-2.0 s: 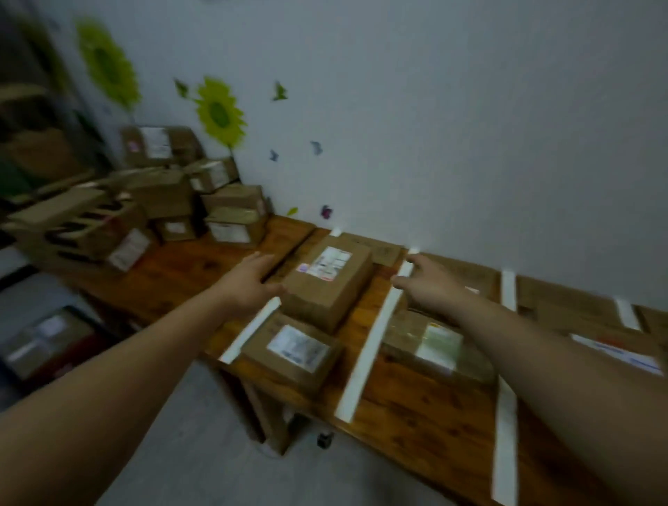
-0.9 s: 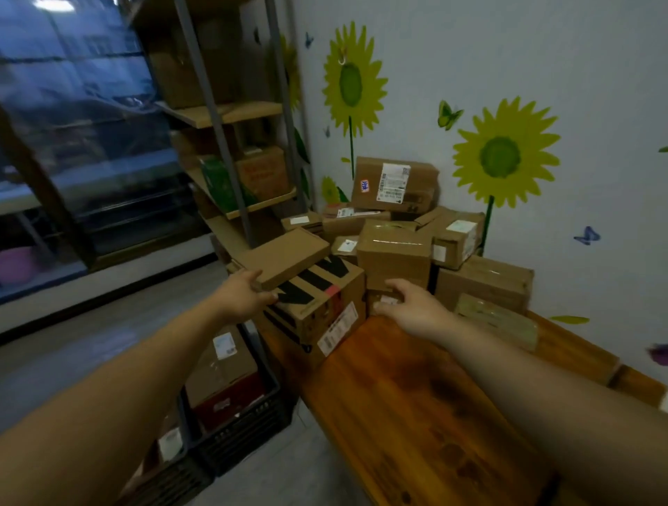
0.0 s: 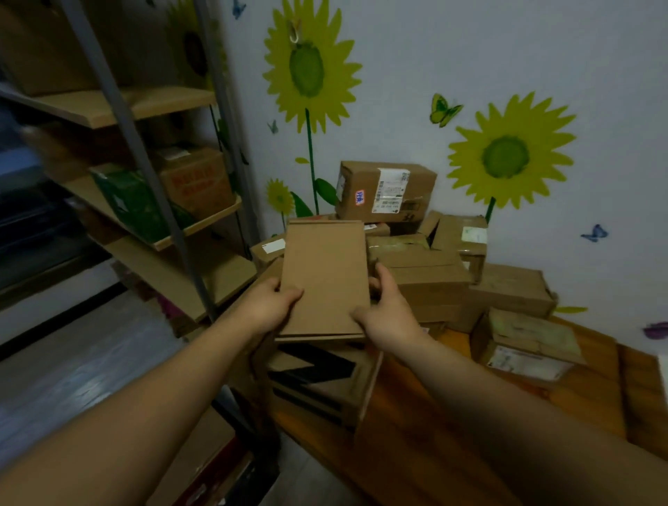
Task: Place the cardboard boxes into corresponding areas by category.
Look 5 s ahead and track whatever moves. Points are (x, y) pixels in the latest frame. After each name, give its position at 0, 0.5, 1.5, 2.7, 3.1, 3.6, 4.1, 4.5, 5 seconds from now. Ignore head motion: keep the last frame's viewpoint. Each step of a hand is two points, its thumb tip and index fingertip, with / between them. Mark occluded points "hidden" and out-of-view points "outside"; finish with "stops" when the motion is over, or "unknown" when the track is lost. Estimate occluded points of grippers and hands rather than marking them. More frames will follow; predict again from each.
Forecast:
flat cardboard mailer box: (325, 278) outside outside hidden hidden outside outside stops
left hand: (305, 285)/(297, 283) (610, 312)/(594, 316) outside unknown
right hand: (351, 307)/(378, 258) outside outside unknown

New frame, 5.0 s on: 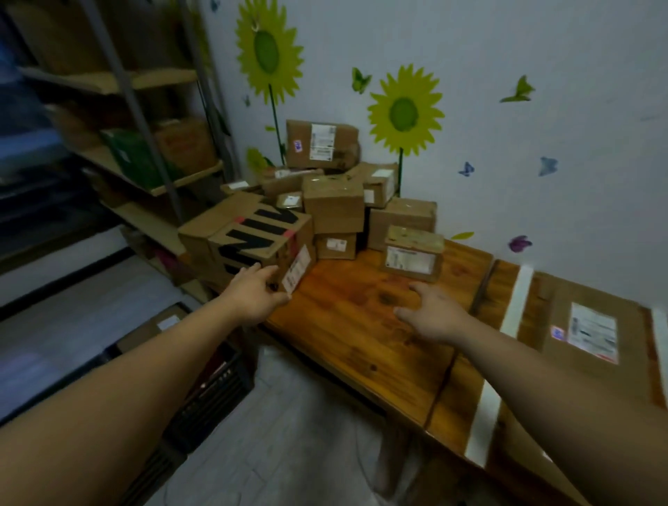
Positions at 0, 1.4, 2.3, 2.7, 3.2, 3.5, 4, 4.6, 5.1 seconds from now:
Spark box with black lettering and red tape: (265, 250) (245, 229) (345, 231) (404, 268) (362, 193) (355, 189) (374, 187) outside hidden
left hand: (293, 290)/(276, 260) (242, 233)/(241, 224) (328, 220)/(342, 225) (382, 247)/(385, 233) (356, 206)/(359, 212) (330, 204)/(339, 209) (343, 209)/(359, 190) (610, 317)/(628, 262) outside
right hand: (390, 304)/(409, 280) (288, 248)/(294, 248) (417, 248)/(430, 249) (463, 288)/(501, 260) (453, 229)/(446, 213) (430, 230)/(460, 242) (417, 258)/(479, 235) outside unknown

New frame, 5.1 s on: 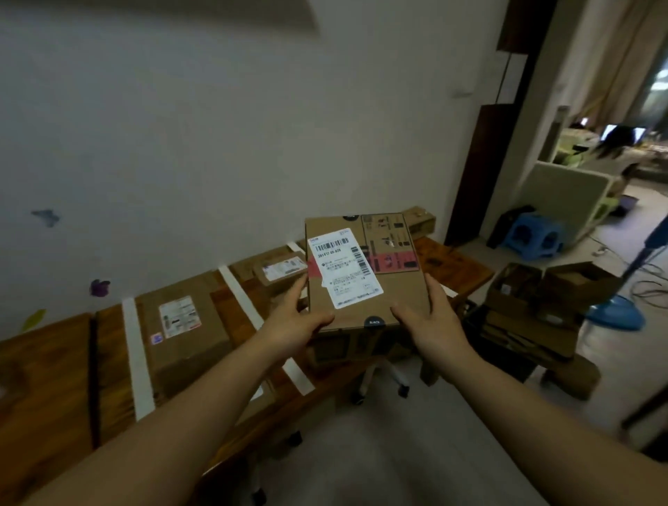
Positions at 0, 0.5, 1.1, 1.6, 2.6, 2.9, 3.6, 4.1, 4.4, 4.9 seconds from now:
Spark box with black lettering and red tape: (365, 276) (427, 277) (417, 271) (406, 265) stops
left hand: (333, 311)/(311, 268) (409, 279)/(394, 262) (433, 286)/(401, 264) (421, 274)/(394, 252) (188, 362)/(123, 351) outside outside outside outside outside
right hand: (391, 300)/(415, 265) (456, 268)/(467, 252) (443, 264)/(438, 251) (430, 253)/(426, 241) (256, 292)/(249, 277) (44, 379)/(57, 343) outside outside outside outside

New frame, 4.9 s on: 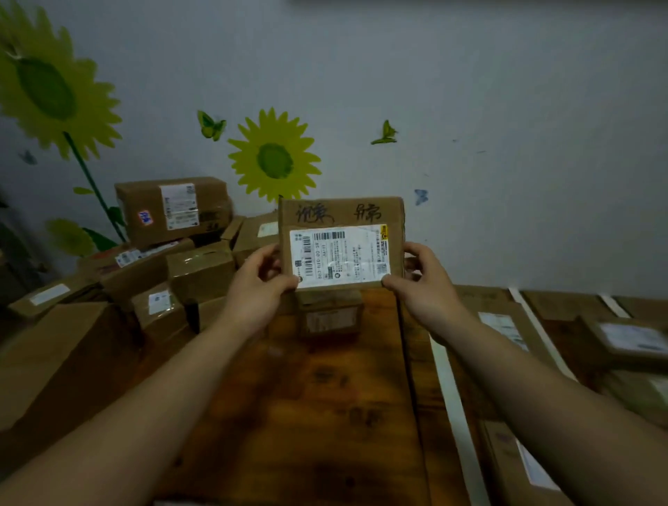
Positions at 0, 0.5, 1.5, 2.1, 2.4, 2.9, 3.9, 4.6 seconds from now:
cardboard box with handwriting and yellow-cornered label: (342, 244) (405, 233) outside outside outside outside outside outside
left hand: (296, 278)/(281, 241) (320, 262)/(333, 212) outside outside outside outside outside outside
right hand: (383, 274)/(395, 240) (445, 291)/(479, 252) outside outside outside outside outside outside

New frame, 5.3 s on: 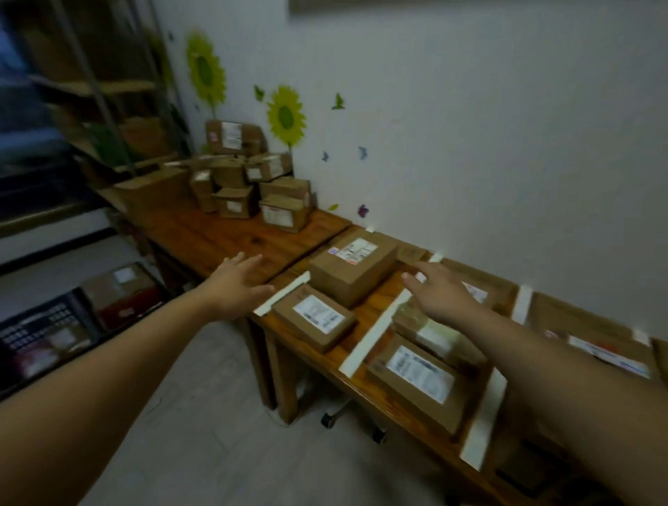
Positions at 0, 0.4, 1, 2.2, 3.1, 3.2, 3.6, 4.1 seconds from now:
small cardboard box with glossy tape: (283, 213) (283, 213) (283, 213) (254, 222) (229, 157) (227, 148) (242, 121) (273, 141)
left hand: (277, 284)/(261, 249) (193, 220)/(175, 198) (169, 181)/(166, 170) (240, 206)/(244, 206) (207, 137)/(209, 125) (205, 125)/(208, 111) (214, 123)/(222, 98) (241, 146)/(259, 128)
right hand: (402, 271)/(408, 263) (281, 208)/(291, 204) (241, 189)/(253, 189) (259, 209)/(268, 208) (217, 160)/(233, 157) (212, 152)/(227, 143) (223, 130)/(237, 118) (237, 147)/(262, 135)

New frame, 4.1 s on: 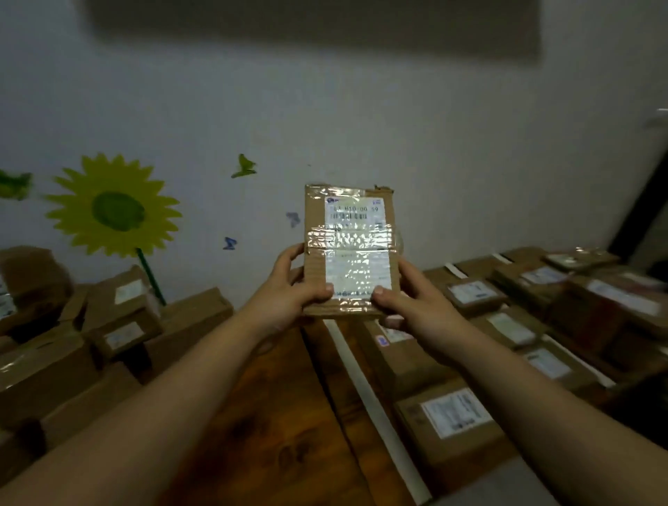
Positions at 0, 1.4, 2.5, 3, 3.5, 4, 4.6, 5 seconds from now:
small cardboard box with glossy tape: (351, 250) (496, 400) hidden hidden hidden hidden hidden hidden
narrow cardboard box with wraparound label: (120, 311) (120, 311) (120, 311) (120, 311) (128, 310) (133, 286) (119, 291) (133, 304)
left hand: (332, 288)/(311, 243) (474, 420)/(439, 395) (157, 451)/(115, 413) outside (105, 308)/(96, 314) (107, 288)/(85, 271) (29, 290)/(39, 289) outside
right hand: (370, 290)/(378, 249) (505, 412)/(495, 397) (276, 381)/(280, 351) (99, 357)/(121, 329) (135, 293)/(151, 297) (132, 296)/(138, 283) (112, 249)/(144, 228) (143, 283)/(163, 272)

